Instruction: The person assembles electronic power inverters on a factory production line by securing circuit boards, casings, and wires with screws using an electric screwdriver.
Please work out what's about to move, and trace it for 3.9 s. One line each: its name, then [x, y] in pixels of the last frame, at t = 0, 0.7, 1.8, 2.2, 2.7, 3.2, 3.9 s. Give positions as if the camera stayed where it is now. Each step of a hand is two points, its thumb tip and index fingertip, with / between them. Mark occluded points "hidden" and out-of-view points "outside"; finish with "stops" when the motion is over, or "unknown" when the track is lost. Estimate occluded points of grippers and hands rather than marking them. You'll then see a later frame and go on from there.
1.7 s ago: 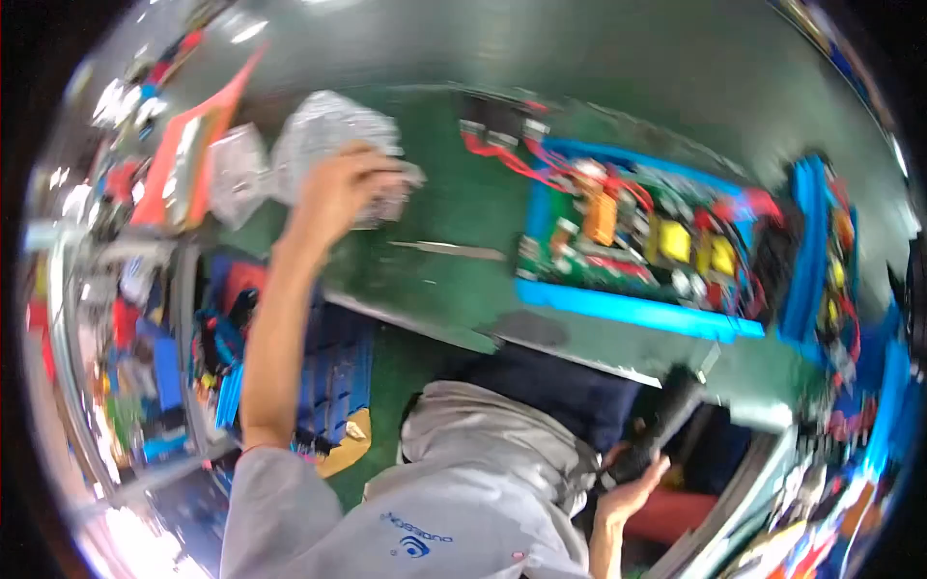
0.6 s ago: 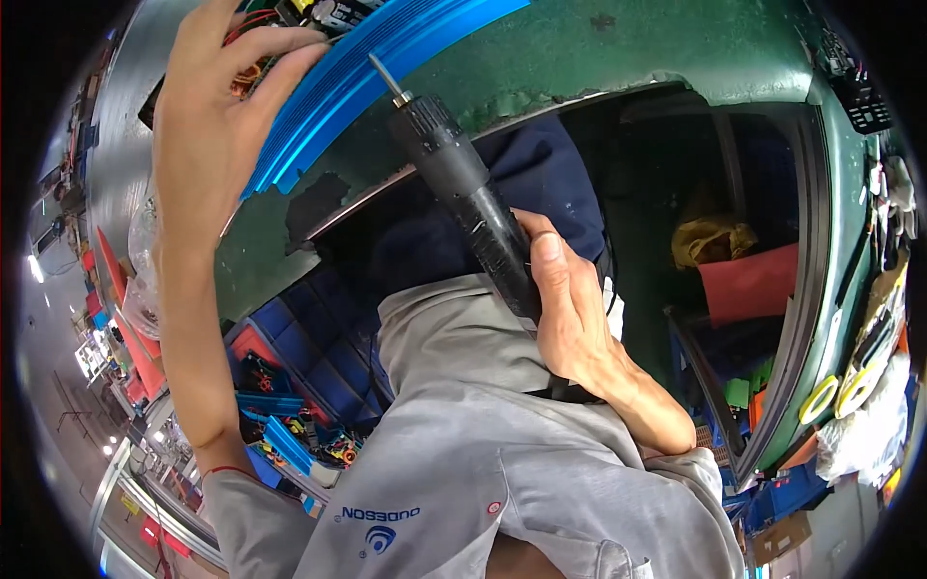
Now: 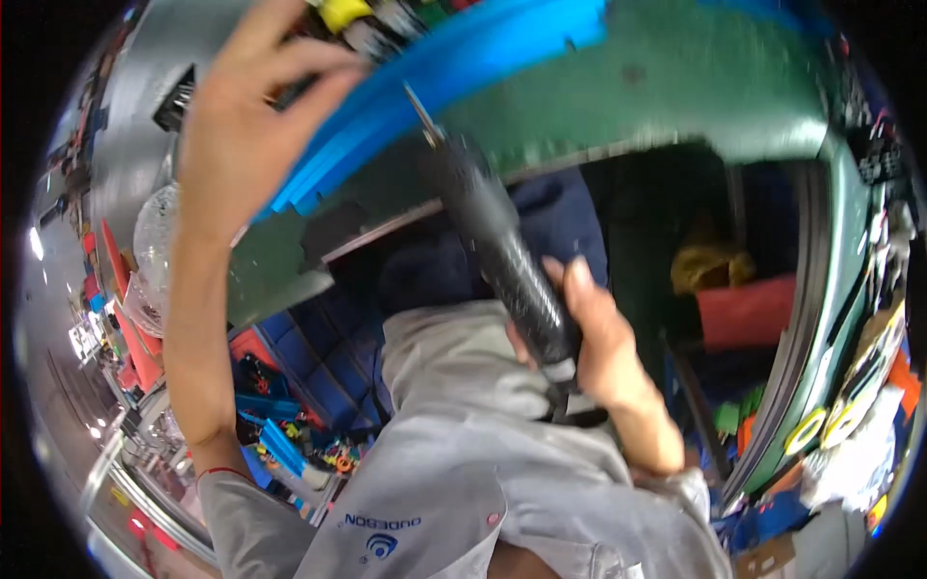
black electric screwdriver: [500, 253] [526, 432] [639, 445] [468, 444] [454, 284] [458, 192] [516, 395]
left hand: [331, 77]/[340, 60] [472, 302]/[459, 289] [643, 338]/[659, 311] [187, 324]/[186, 311] [155, 193]/[153, 191] [282, 48]/[290, 36] [447, 257]/[444, 247]
right hand: [580, 258]/[499, 288] [567, 436]/[480, 452] [664, 476]/[616, 442] [502, 458]/[454, 463] [504, 306]/[462, 305] [525, 212]/[487, 211] [558, 398]/[491, 413]

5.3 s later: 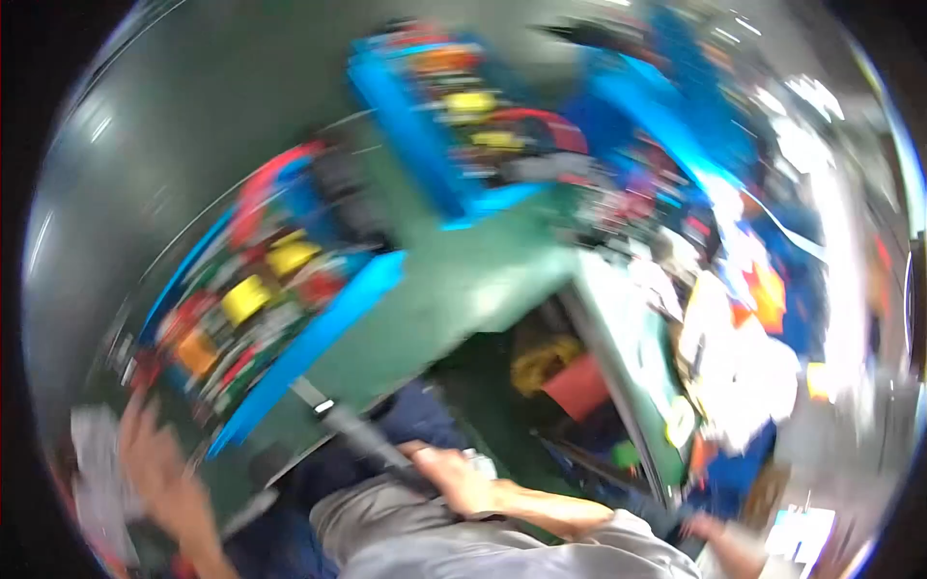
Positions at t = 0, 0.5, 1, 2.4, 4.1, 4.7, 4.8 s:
black electric screwdriver: [369, 441] [269, 537] [436, 340] [447, 284] [580, 262] [528, 260] [544, 266]
right hand: [416, 455]/[396, 449] [286, 527]/[295, 538] [453, 381]/[453, 357] [500, 281]/[450, 330] [608, 283]/[571, 296] [578, 290]/[543, 287] [589, 301]/[550, 292]

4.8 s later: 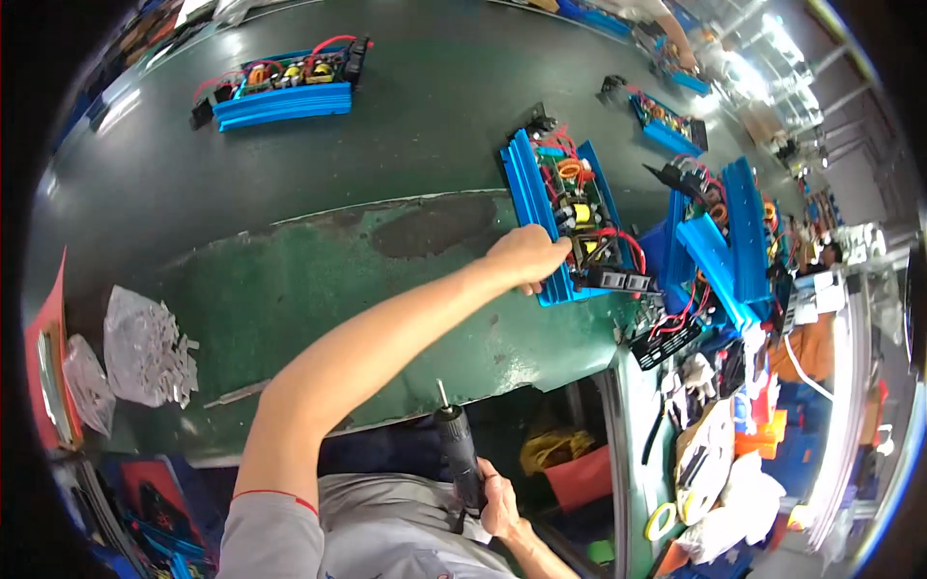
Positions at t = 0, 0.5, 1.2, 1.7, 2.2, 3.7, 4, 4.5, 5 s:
black electric screwdriver: [461, 456] [549, 444] [543, 272] [518, 295] stops
blue open inverter: [568, 214] [491, 269] [328, 290] [322, 283] [322, 289] [334, 289] stops
blue open inverter: [668, 124] [668, 124] [668, 124] [668, 124] [668, 124] [668, 124] [668, 124] [581, 86] [576, 129]
left hand: [561, 241]/[533, 271] [443, 266]/[410, 277] [229, 234]/[209, 246] [256, 359]/[243, 313] [278, 399]/[233, 329] [255, 417]/[243, 404] [235, 408]/[224, 397] [241, 432]/[231, 419] [244, 400]/[239, 391]
right hand: [488, 480]/[456, 460] [570, 471]/[527, 444] [536, 296]/[548, 271] [354, 297]/[343, 267] [254, 275]/[249, 269] [539, 323]/[561, 289] [584, 156]/[584, 158] [598, 108]/[598, 111] [607, 159]/[601, 166]

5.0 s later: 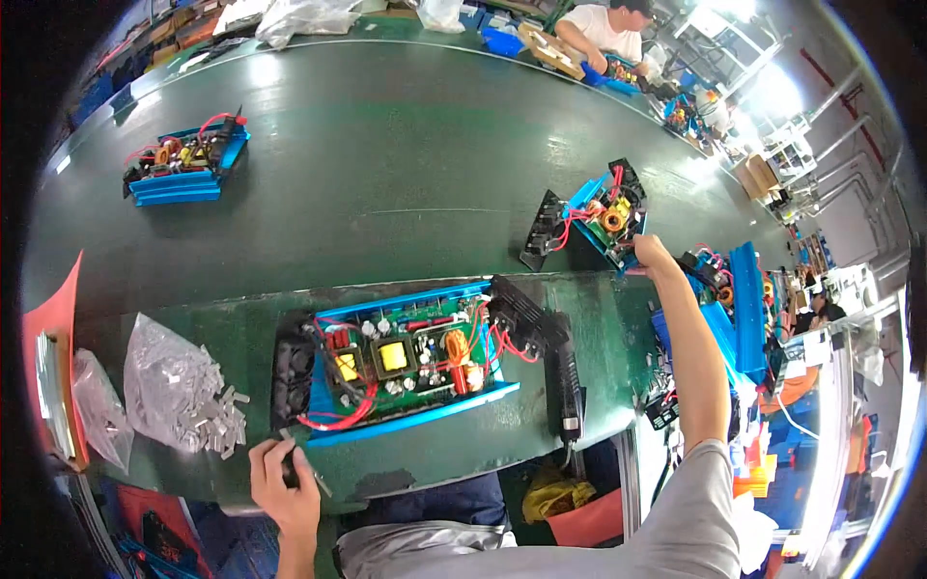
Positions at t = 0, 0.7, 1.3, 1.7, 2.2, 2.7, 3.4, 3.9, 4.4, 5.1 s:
black electric screwdriver: [565, 379] [565, 379] [565, 379] [565, 379] [565, 379] [565, 379] [565, 379] [565, 379] [565, 379] [552, 417]
blue open inverter: [608, 217] [623, 259] [613, 254] [620, 263] [616, 262] [604, 290] stops
metal tweezers: [307, 463] [307, 463] [307, 463] [307, 463] [279, 454] [202, 444] [220, 472] [201, 474] [310, 474] [388, 424]
small metal clamp strip: hidden hidden hidden hidden hidden hidden hidden [217, 409] [390, 448] hidden
left hand: [287, 456]/[282, 448] [295, 450]/[288, 442] [298, 449]/[278, 432] [296, 453]/[277, 431] [277, 455]/[270, 452] [223, 451]/[211, 442] [212, 443]/[219, 440] [217, 456]/[222, 439] [326, 461]/[326, 443] [371, 401]/[367, 389]
right hand: [623, 237]/[616, 243] [644, 285]/[647, 285] [594, 314]/[593, 285] [652, 376]/[645, 370] [617, 311]/[628, 290] [577, 372]/[579, 351] [212, 395]/[205, 390] [207, 396]/[192, 373] [395, 428]/[406, 402] [540, 462]/[571, 435]

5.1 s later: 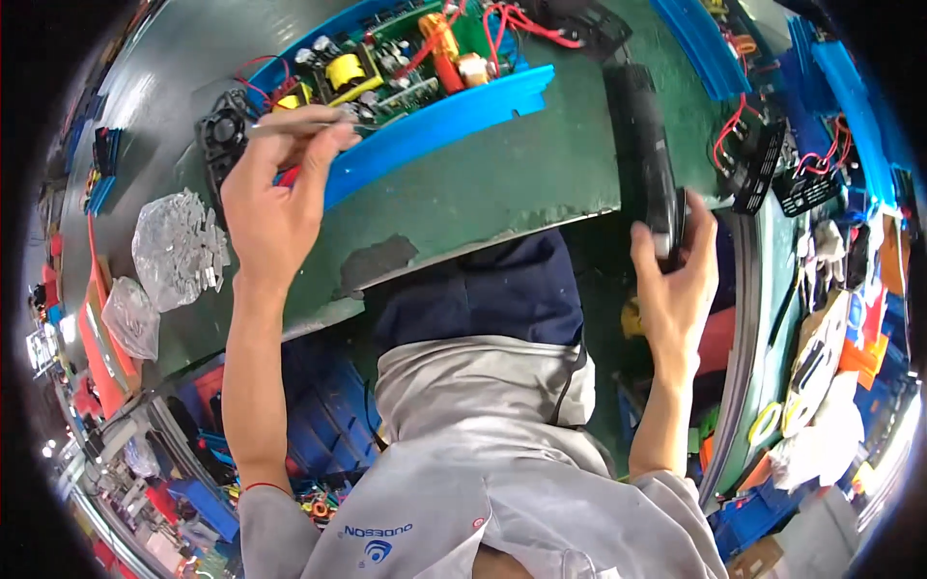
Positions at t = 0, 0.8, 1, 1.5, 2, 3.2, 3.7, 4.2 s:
black electric screwdriver: [646, 159] [469, 292] [471, 285] [509, 309] [521, 318] [490, 352] [502, 328] [512, 329]
metal tweezers: [297, 129] [324, 150] [324, 141] [361, 162] [341, 188] [382, 199] [338, 172] [361, 207]
left hand: [331, 133]/[327, 121] [337, 146]/[324, 122] [340, 137]/[327, 116] [384, 177]/[372, 155] [385, 186]/[375, 161] [384, 220]/[386, 171] [353, 178]/[341, 131] [373, 211]/[364, 167]
right hand: [633, 233]/[677, 197] [493, 361]/[499, 298] [500, 332]/[486, 303] [559, 309]/[498, 337] [573, 308]/[491, 364] [506, 399]/[496, 372] [513, 375]/[495, 365] [512, 381]/[496, 369]

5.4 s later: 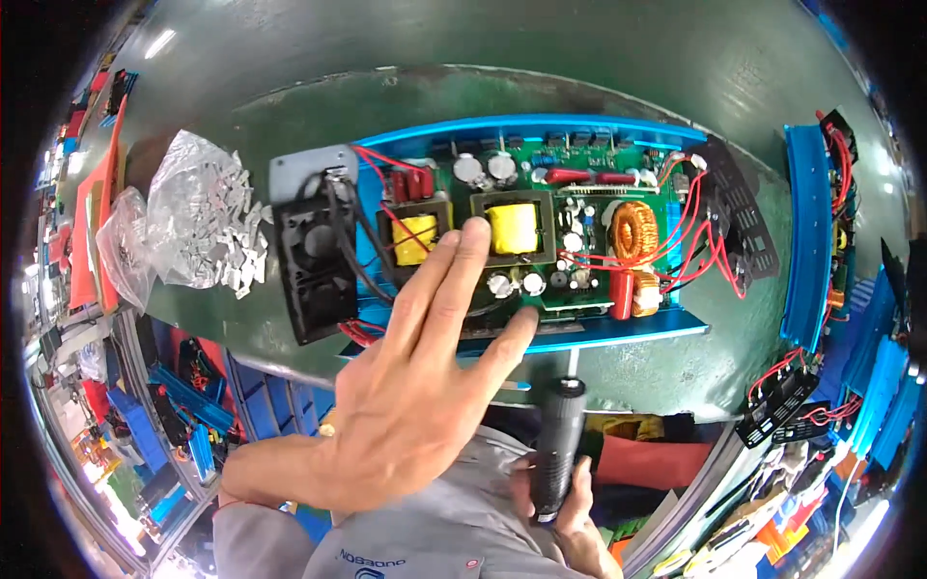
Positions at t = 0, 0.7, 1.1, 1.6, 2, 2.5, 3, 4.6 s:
black electric screwdriver: [558, 446] [760, 331] [760, 331] [760, 331] [760, 331] [760, 331] [746, 321] [503, 427]
metal tweezers: [510, 385] [203, 254] [193, 253] [224, 267] [249, 278] hidden hidden hidden
small metal clamp strip: hidden hidden hidden hidden [479, 390] [473, 424] hidden hidden
left hand: [478, 363]/[522, 326] [215, 242]/[210, 229] [204, 240]/[197, 224] [383, 438]/[393, 401] [253, 263]/[247, 241] [440, 426]/[442, 425] [493, 340]/[485, 320] [476, 319]/[471, 310]
right hand: [594, 463]/[511, 460] [727, 388]/[756, 364] [539, 406]/[538, 392] [398, 476]/[389, 456] [479, 401]/[477, 379] [478, 432]/[482, 416] [707, 387]/[750, 376] [546, 441]/[470, 433]

